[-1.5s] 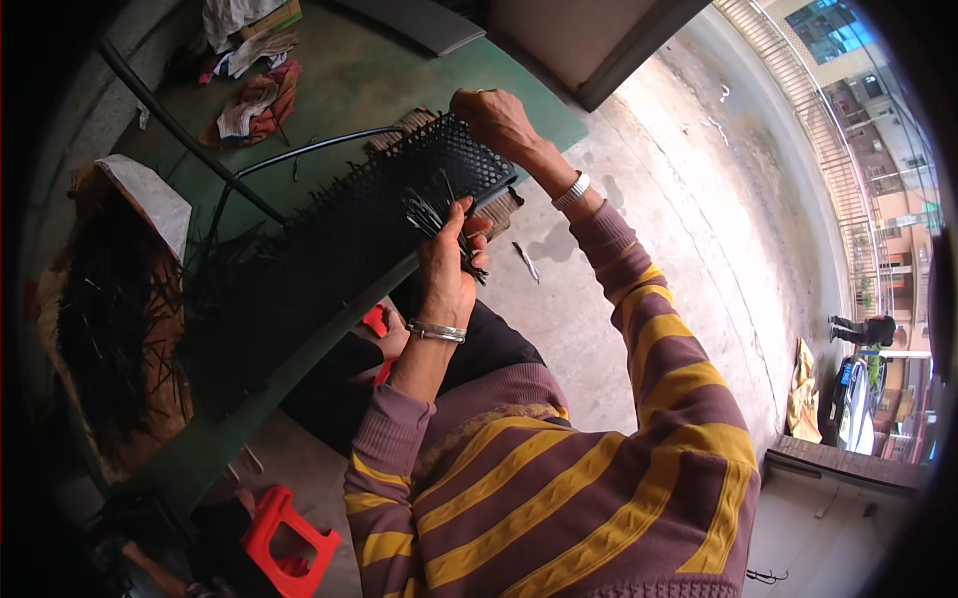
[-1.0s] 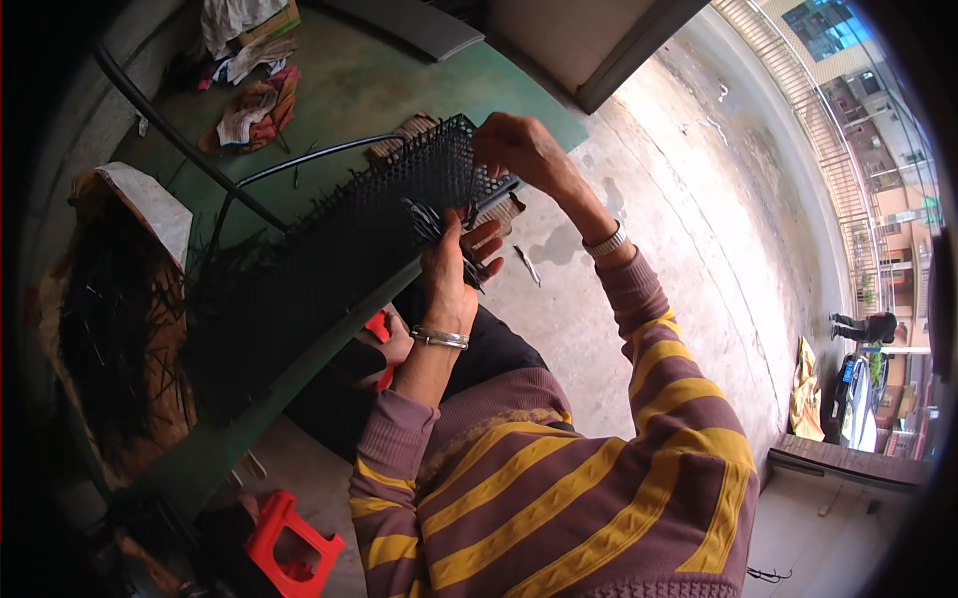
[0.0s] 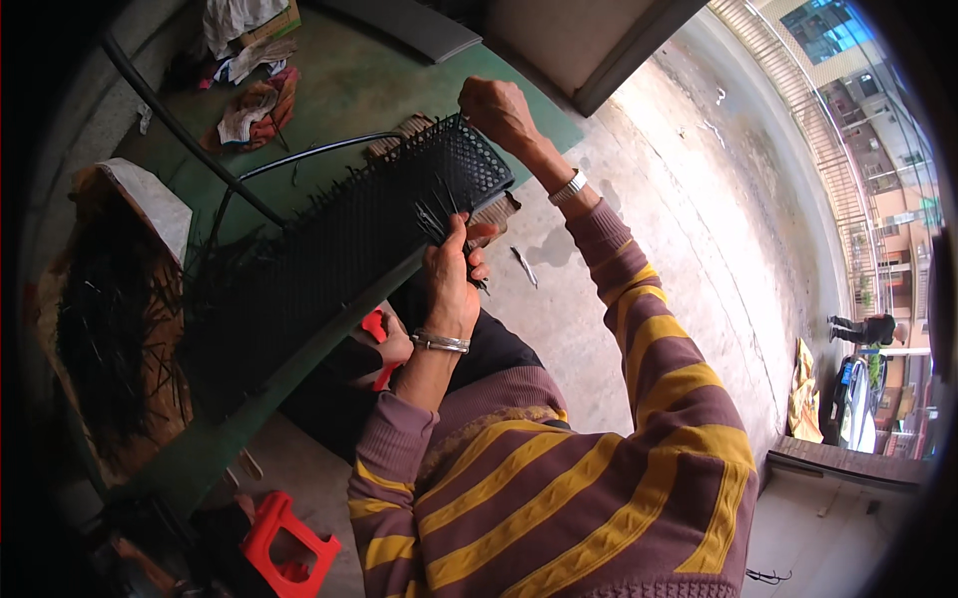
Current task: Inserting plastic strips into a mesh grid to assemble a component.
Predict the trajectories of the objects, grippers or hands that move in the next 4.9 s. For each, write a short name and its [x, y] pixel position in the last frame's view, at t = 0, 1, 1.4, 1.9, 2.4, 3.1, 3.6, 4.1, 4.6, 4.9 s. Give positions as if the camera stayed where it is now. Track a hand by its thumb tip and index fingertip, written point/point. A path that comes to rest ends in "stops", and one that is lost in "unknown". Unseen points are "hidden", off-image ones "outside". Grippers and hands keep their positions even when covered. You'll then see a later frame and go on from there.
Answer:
bundle of black plastic strips: [448, 233] [442, 238] [443, 245] [452, 251] [446, 244] [446, 230] [452, 250] [455, 256] [451, 245] [453, 241]
black plastic strip: hidden hidden [475, 136] [474, 114] hidden hidden hidden hidden hidden hidden
right hand: [467, 98]/[469, 99] [470, 167]/[463, 167] [502, 108]/[502, 109] [493, 90]/[494, 95] [469, 106]/[473, 108] [462, 181]/[460, 186] [491, 101]/[490, 102] [489, 98]/[490, 99] [481, 100]/[480, 99] [481, 106]/[481, 104]

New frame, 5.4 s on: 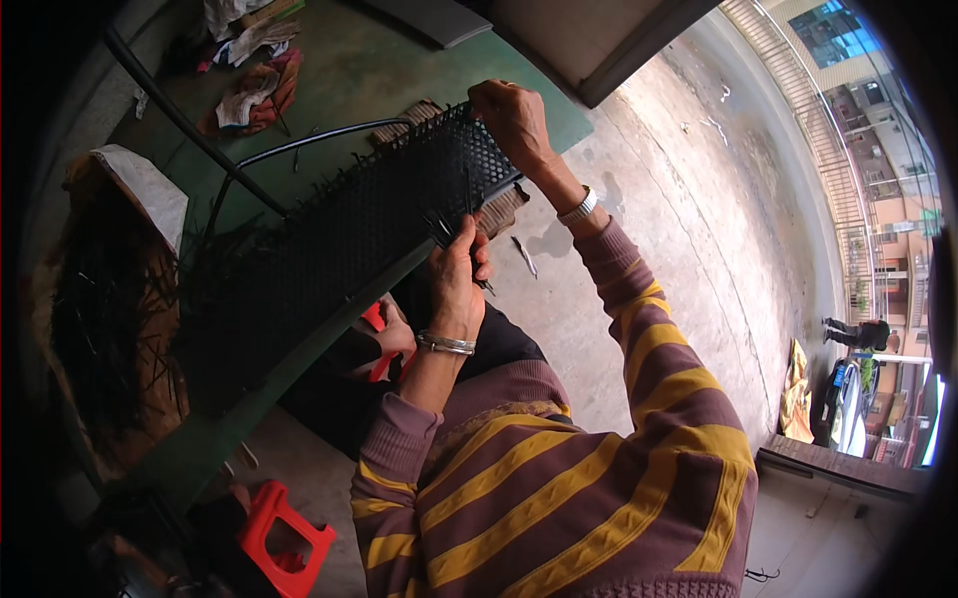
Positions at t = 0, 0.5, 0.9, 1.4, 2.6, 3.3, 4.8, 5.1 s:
black plastic strip: hidden hidden hidden hidden hidden hidden [490, 155] [486, 113]
right hand: [476, 95]/[471, 94] [470, 110]/[471, 94] [468, 170]/[463, 172] [483, 169]/[482, 172] [479, 88]/[481, 91] [466, 95]/[468, 93] [518, 116]/[515, 122] [509, 96]/[507, 96]

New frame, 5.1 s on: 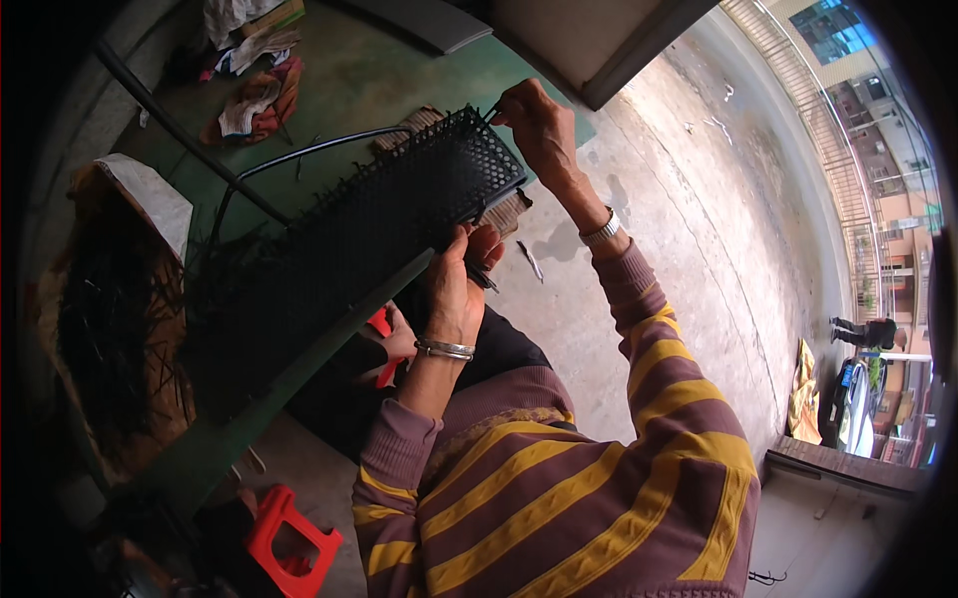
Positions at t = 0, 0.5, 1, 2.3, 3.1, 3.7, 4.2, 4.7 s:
bundle of black plastic strips: [461, 256] [443, 244] [448, 234] [449, 236] [452, 240] [459, 254] [451, 251] [444, 246]
left hand: [458, 222]/[468, 221] [454, 229]/[467, 230] [461, 222]/[476, 229] [467, 222]/[476, 226] [478, 220]/[477, 223] [464, 227]/[476, 225] [458, 230]/[470, 226] [454, 226]/[465, 228]
right hand: [509, 101]/[508, 101] [491, 114]/[491, 114] [494, 131]/[502, 117] [487, 103]/[485, 106] [470, 188]/[471, 194] [485, 102]/[487, 103] [470, 106]/[468, 105] [461, 119]/[456, 108]

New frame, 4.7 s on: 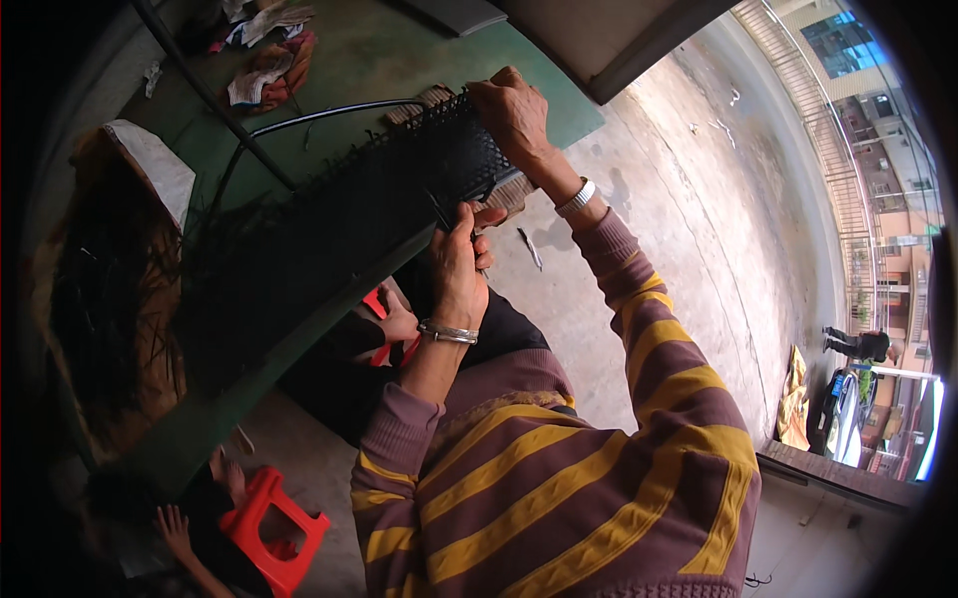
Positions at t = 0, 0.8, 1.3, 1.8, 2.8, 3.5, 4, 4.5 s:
black plastic strip: hidden hidden hidden [487, 192] [498, 95] hidden hidden hidden
right hand: [475, 99]/[471, 88] [470, 153]/[470, 160] [476, 151]/[476, 160] [491, 146]/[487, 155] [513, 78]/[514, 81] [499, 78]/[500, 81] [497, 83]/[496, 84] [498, 88]/[498, 87]

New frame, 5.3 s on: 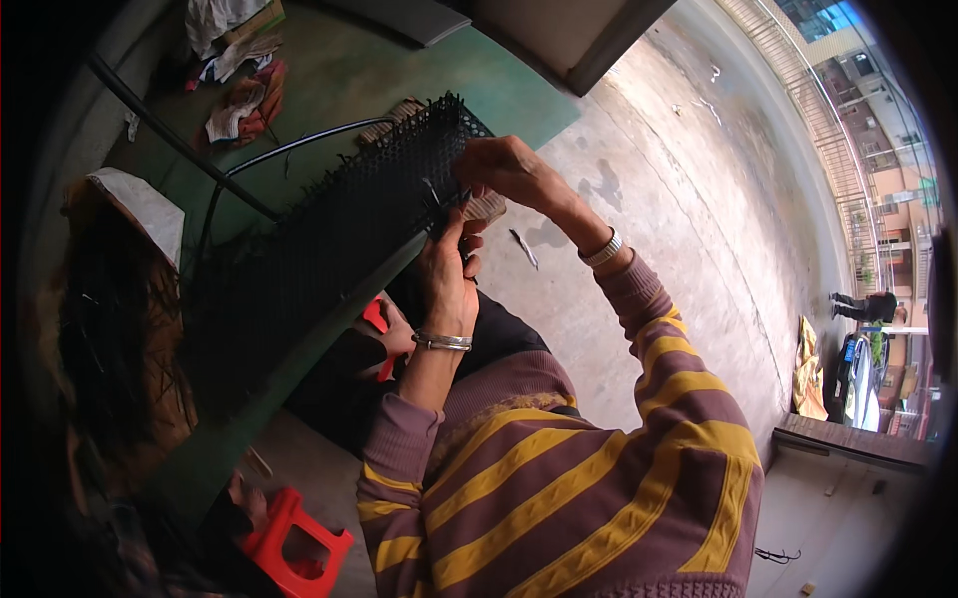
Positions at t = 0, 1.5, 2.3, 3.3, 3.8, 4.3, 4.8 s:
black plastic strip: hidden hidden hidden hidden [472, 166] [472, 112] hidden
right hand: [464, 171]/[457, 171] [477, 104]/[478, 106] [465, 162]/[464, 164] [470, 113]/[472, 105] [490, 132]/[492, 134] [487, 98]/[491, 97] [479, 104]/[481, 102]

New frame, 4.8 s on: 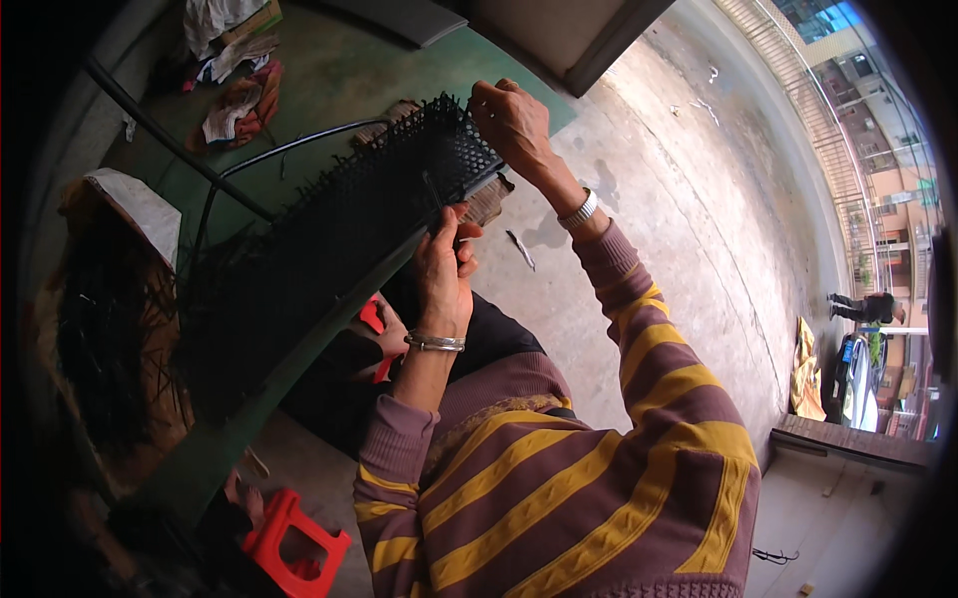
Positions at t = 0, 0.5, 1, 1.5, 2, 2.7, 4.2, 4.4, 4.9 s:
right hand: [476, 105]/[478, 103] [474, 130]/[480, 136] [474, 100]/[475, 94] [463, 171]/[462, 172] [501, 95]/[500, 94] [461, 175]/[460, 173] [489, 96]/[486, 97] [482, 105]/[484, 106] [486, 118]/[489, 118]

